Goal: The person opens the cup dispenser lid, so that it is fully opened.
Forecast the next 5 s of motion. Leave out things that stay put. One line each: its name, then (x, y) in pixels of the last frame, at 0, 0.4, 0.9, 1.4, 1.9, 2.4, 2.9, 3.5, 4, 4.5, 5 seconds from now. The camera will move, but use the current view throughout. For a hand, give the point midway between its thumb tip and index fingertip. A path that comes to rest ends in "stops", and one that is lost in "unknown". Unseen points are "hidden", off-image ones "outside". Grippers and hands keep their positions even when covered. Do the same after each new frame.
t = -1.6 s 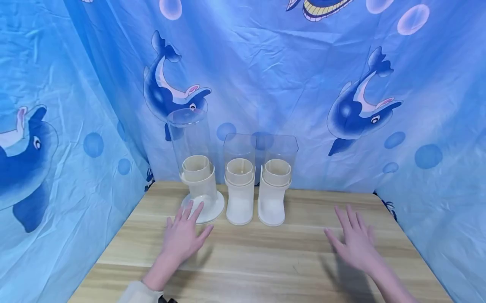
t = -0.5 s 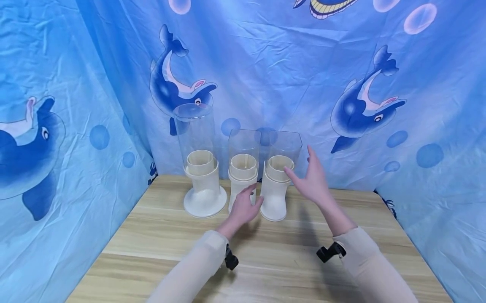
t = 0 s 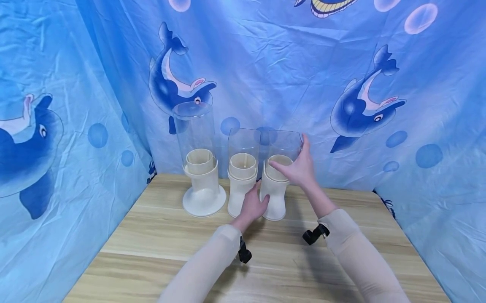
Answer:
cream cup dispenser base: (276, 187) (277, 186) (283, 198) (285, 210) (282, 218) (280, 225) (275, 232) (271, 242) stops
clear plastic dispenser lid: (284, 153) (284, 153) (292, 161) (294, 171) (291, 178) (290, 184) (285, 191) (279, 201) (276, 202) (280, 202) (281, 202)
left hand: (260, 188) (260, 187) (268, 193) (268, 204) (264, 213) (262, 216) (257, 222) (254, 230) stops
right hand: (284, 147) (284, 146) (288, 154) (292, 164) (289, 173) (287, 180) (286, 191) (280, 201) (278, 203) (288, 203) (284, 209)

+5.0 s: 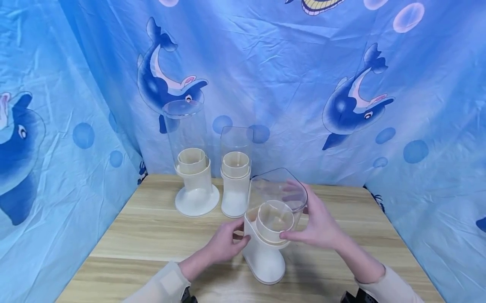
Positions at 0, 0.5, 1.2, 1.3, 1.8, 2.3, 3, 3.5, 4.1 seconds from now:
left hand: (248, 232) (245, 234) (246, 228) (246, 227) (249, 229) (255, 222) stops
right hand: (280, 209) (276, 210) (274, 208) (273, 208) (278, 196) (257, 190) (257, 193) (258, 194) (257, 188)

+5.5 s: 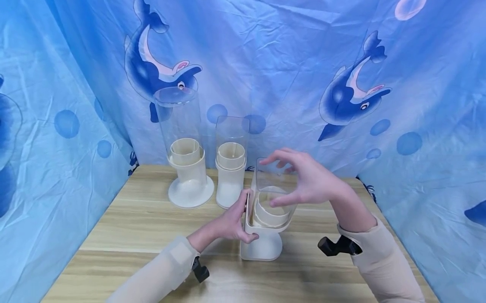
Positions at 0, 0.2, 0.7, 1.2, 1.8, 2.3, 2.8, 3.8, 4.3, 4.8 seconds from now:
clear plastic dispenser lid: (276, 187) (276, 187) (276, 184) (277, 185) (276, 185) (278, 183) (278, 185) (283, 174) (302, 147) (321, 145)
right hand: (261, 186) (261, 186) (262, 181) (277, 178) (272, 184) (279, 175) (268, 173) (273, 162) (302, 130) (315, 121)

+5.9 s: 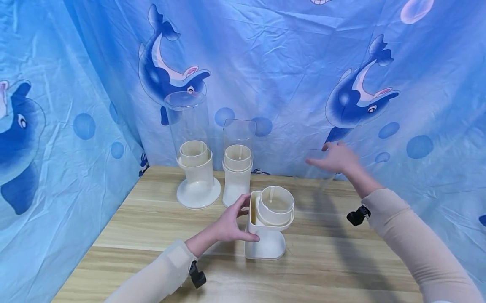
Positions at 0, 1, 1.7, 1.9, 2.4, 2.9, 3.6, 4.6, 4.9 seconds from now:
clear plastic dispenser lid: (320, 171) (313, 184) (312, 187) stops
right hand: (312, 155) (305, 169) stops

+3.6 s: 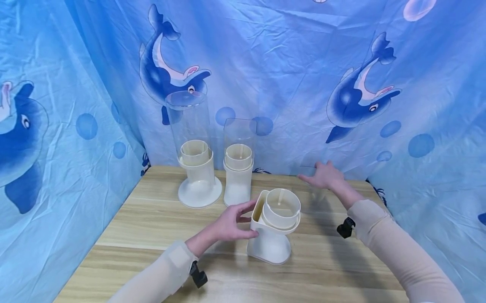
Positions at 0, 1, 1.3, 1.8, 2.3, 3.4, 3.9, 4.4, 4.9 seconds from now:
cream cup dispenser base: (274, 225) (272, 226) (269, 227) (269, 226) (275, 205) (277, 183) (276, 180) stops
left hand: (255, 217) (253, 214) (254, 210) (255, 212) (261, 191) (263, 174) (264, 170) (264, 169) (258, 181)

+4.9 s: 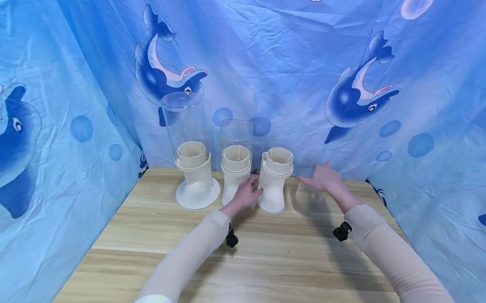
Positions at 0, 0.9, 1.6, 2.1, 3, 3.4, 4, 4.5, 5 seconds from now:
cream cup dispenser with clear lid: (236, 166) (236, 166) (236, 166) (237, 166) (236, 166) (235, 166) (239, 171) (247, 193) (256, 212)
left hand: (256, 182) (221, 172) (228, 166) (225, 165) (224, 166) (223, 166) (227, 169) (232, 186) (240, 204)
right hand: (305, 170) (305, 170) (305, 170) (304, 168) (251, 127) (237, 132) (240, 136) (254, 160) (265, 180)

